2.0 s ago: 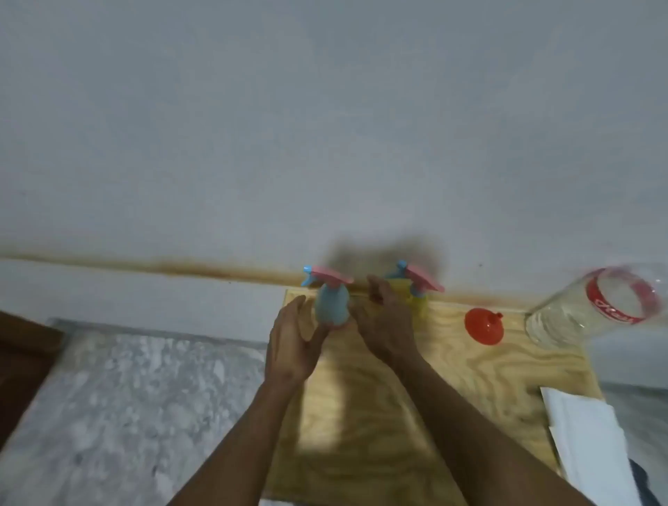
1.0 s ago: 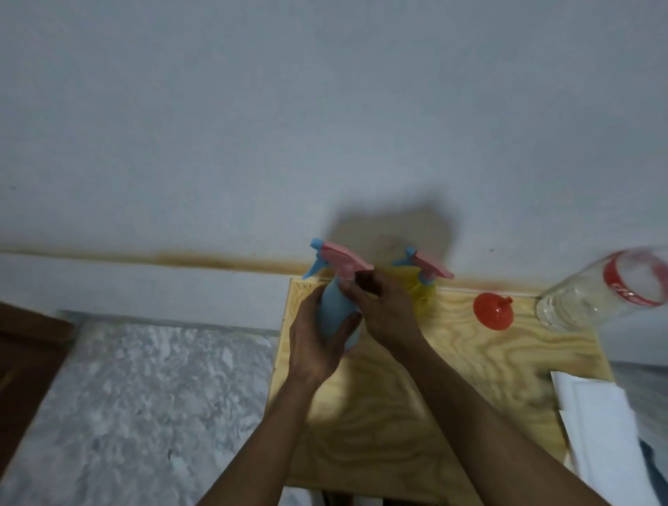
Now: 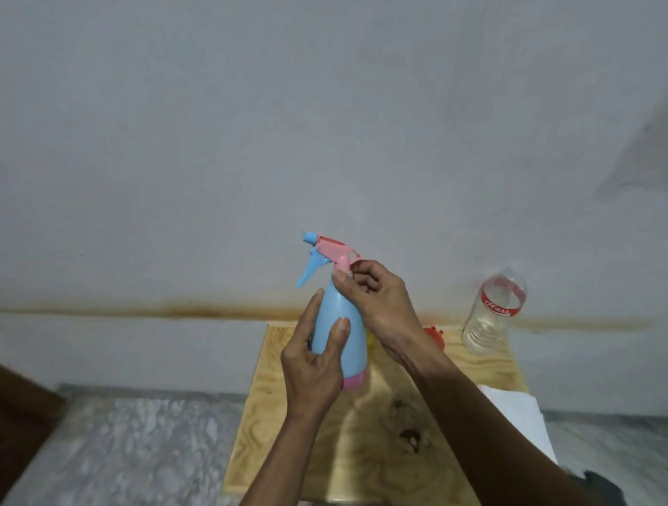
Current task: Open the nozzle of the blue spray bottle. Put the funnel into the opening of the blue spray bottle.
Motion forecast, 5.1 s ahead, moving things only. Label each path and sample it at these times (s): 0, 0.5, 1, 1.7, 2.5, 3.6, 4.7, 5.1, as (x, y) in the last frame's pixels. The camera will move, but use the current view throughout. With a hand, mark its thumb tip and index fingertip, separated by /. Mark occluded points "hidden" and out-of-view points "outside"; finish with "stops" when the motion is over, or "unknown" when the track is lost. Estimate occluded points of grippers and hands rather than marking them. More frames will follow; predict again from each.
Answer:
blue spray bottle body: (340, 334) (311, 331) (278, 337) (274, 332) (283, 341) (285, 388) (296, 429) (304, 426)
pink and blue spray nozzle: (334, 252) (316, 247) (296, 249) (281, 250) (286, 232) (373, 327) (342, 406) (339, 409)
left hand: (342, 320)/(319, 292) (304, 318)/(289, 290) (269, 321)/(256, 295) (269, 318)/(254, 291) (280, 327)/(262, 298) (282, 378)/(267, 350) (305, 438)/(288, 411) (317, 435)/(295, 409)
right hand: (336, 273)/(338, 274) (308, 269)/(304, 277) (267, 279)/(274, 279) (271, 272)/(282, 265) (282, 252)/(284, 245) (355, 342)/(363, 335) (326, 425)/(342, 410) (387, 369)/(403, 364)

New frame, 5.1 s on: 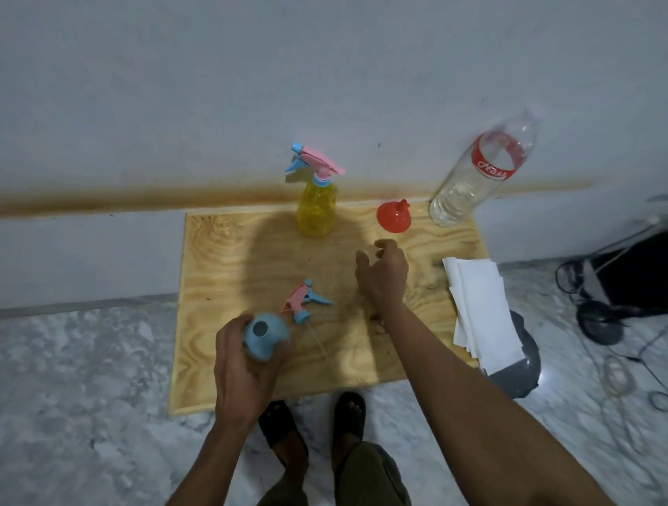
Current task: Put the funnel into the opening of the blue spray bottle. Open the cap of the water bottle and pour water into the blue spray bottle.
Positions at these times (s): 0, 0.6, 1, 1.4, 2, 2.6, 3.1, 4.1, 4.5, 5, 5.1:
red funnel: (395, 216) (383, 224) (372, 242) (307, 289) (271, 307) (268, 320) (260, 317) stops
clear water bottle with red label: (483, 170) (483, 170) (483, 170) (483, 170) (483, 170) (483, 170) (483, 170) (490, 161) (486, 161) (402, 273) (394, 284)
white bottle cap: (534, 112) (534, 112) (534, 112) (534, 112) (534, 112) (534, 112) (534, 112) (533, 114) (533, 113) (441, 241) (431, 255)
left hand: (286, 344)/(251, 317) (284, 339)/(252, 318) (284, 339)/(256, 318) (287, 342)/(254, 320) (291, 348)/(261, 319) (278, 352)/(261, 326) (289, 370)/(262, 368) (520, 168)/(485, 132) (522, 172)/(466, 138) (438, 299)/(379, 250) (431, 308)/(372, 261)
right hand: (359, 254)/(376, 245) (385, 227)/(391, 209) (363, 251)/(381, 218) (296, 296)/(323, 273) (261, 344)/(282, 307) (253, 366)/(284, 295) (376, 295)/(395, 270) (525, 120)/(531, 107) (527, 121)/(533, 105) (433, 253)/(436, 232) (421, 269)/(429, 245)

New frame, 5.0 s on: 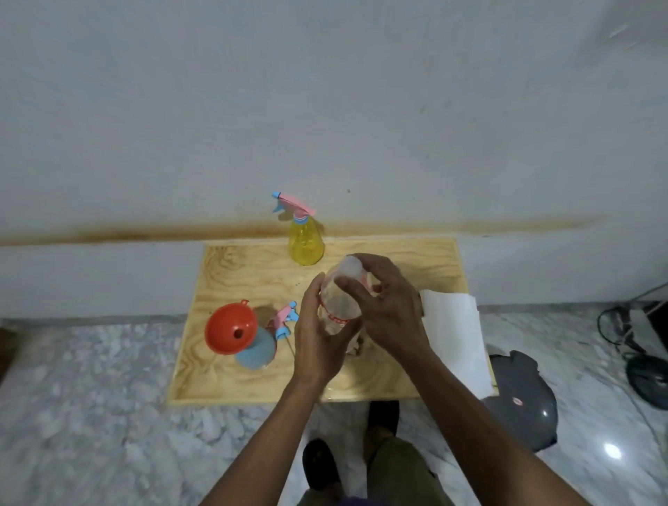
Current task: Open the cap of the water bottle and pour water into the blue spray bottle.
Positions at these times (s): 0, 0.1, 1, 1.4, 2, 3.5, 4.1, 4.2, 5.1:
clear water bottle with red label: (343, 295) (334, 306) (330, 322) (332, 324) (331, 323) (361, 316) (358, 316) (358, 317) (331, 307)
white bottle cap: (351, 267) (341, 279) (322, 293) (328, 293) (326, 297) (394, 347) hidden hidden hidden
left hand: (361, 317)/(321, 275) (353, 324)/(314, 283) (349, 328)/(311, 283) (353, 328)/(319, 283) (355, 332)/(315, 284) (382, 329)/(342, 289) (384, 332)/(340, 288) (384, 336)/(339, 287) (255, 342)/(198, 320)
right hand: (340, 276)/(347, 260) (331, 288)/(338, 269) (312, 289)/(331, 282) (324, 294)/(324, 269) (319, 297)/(326, 273) (399, 351)/(395, 347) (355, 361)/(381, 306) (342, 354)/(370, 298) (323, 339)/(333, 280)

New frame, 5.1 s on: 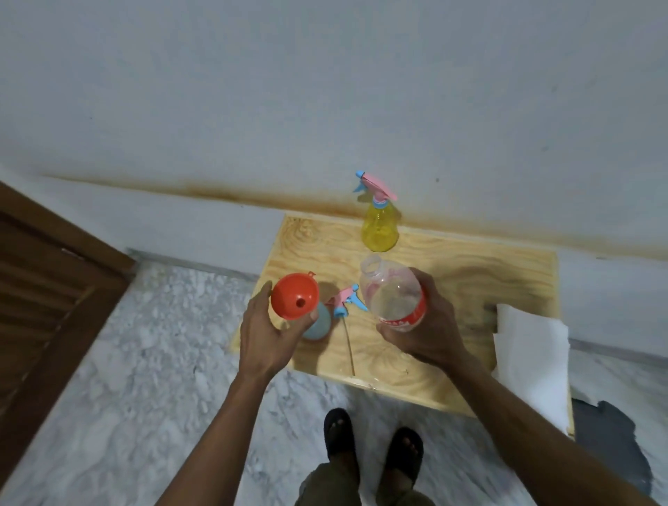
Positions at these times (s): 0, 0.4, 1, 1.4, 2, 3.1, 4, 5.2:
clear water bottle with red label: (396, 297) (377, 302) (388, 308) (394, 305) (396, 307) (399, 304) (401, 303) (412, 299)
left hand: (315, 313)/(268, 281) (309, 316)/(277, 280) (302, 321)/(279, 277) (301, 320)/(283, 277) (301, 321)/(281, 278) (304, 321)/(282, 277) (303, 321)/(279, 274) (306, 319)/(287, 279)
right hand: (381, 328)/(403, 270) (368, 333)/(370, 268) (378, 333)/(364, 276) (380, 328)/(365, 270) (383, 331)/(368, 273) (389, 326)/(367, 267) (395, 325)/(367, 268) (385, 304)/(430, 263)

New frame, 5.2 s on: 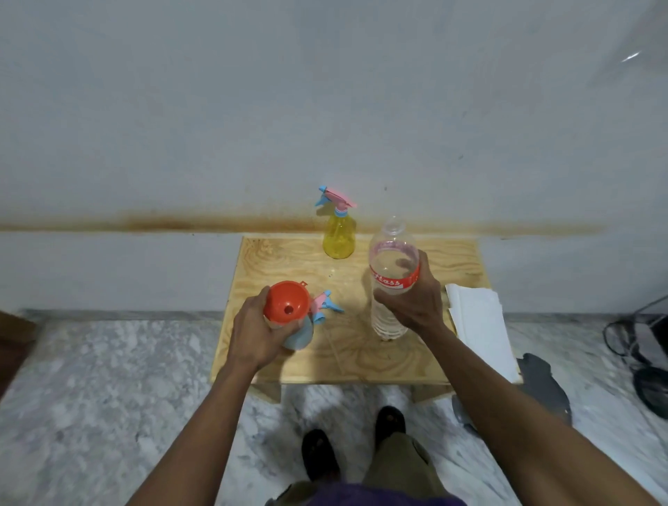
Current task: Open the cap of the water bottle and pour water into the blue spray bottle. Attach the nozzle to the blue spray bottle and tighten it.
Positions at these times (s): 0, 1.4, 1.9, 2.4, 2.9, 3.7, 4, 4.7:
blue spray bottle body: (299, 333) (299, 333) (299, 333) (299, 333) (294, 323) (286, 331) (287, 314) (313, 252)
pink and blue spray nozzle: (322, 304) (322, 304) (322, 304) (322, 304) (319, 307) (320, 310) (309, 296) (409, 63)
red funnel: (287, 303) (373, 313) (378, 317) (370, 319) stops
clear water bottle with red label: (394, 284) (416, 278) (417, 276) (409, 290) stops
left hand: (303, 322)/(274, 290) (379, 331)/(366, 288) (364, 332)/(374, 295) (360, 344)/(349, 325) (310, 324)/(280, 295) (295, 325)/(271, 307) (294, 300)/(269, 284) (329, 235)/(286, 205)
right hand: (373, 292)/(403, 251) (397, 295)/(428, 259) (400, 294)/(428, 263) (407, 313)/(435, 288) (320, 298)/(319, 311) (317, 300)/(320, 296) (311, 284)/(306, 284) (425, 68)/(419, 54)

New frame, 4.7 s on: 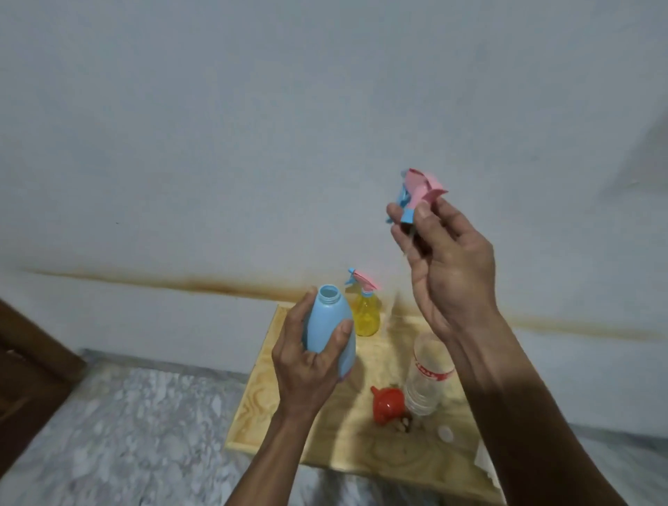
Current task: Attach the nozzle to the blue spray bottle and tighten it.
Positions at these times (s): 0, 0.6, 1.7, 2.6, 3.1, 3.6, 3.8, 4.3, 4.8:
blue spray bottle body: (331, 332) (325, 371) (316, 336) (327, 318) (336, 310) (341, 310) (342, 312) stops
pink and blue spray nozzle: (417, 191) (352, 196) (329, 250) (344, 239) (354, 226) (358, 231) (353, 237) (336, 234) (339, 234)
left hand: (341, 321)/(310, 293) (333, 360)/(306, 328) (326, 320)/(301, 291) (339, 299)/(314, 277) (346, 285)/(321, 265) (349, 283)/(325, 262) (349, 284)/(326, 263) (351, 285)/(330, 263) (348, 291)/(330, 273)
right hand: (415, 210)/(415, 197) (357, 233)/(355, 220) (325, 285)/(321, 265) (329, 268)/(329, 259) (341, 254)/(332, 251) (347, 254)/(335, 250) (340, 259)/(337, 249) (342, 248)/(333, 244) (332, 248)/(337, 249)

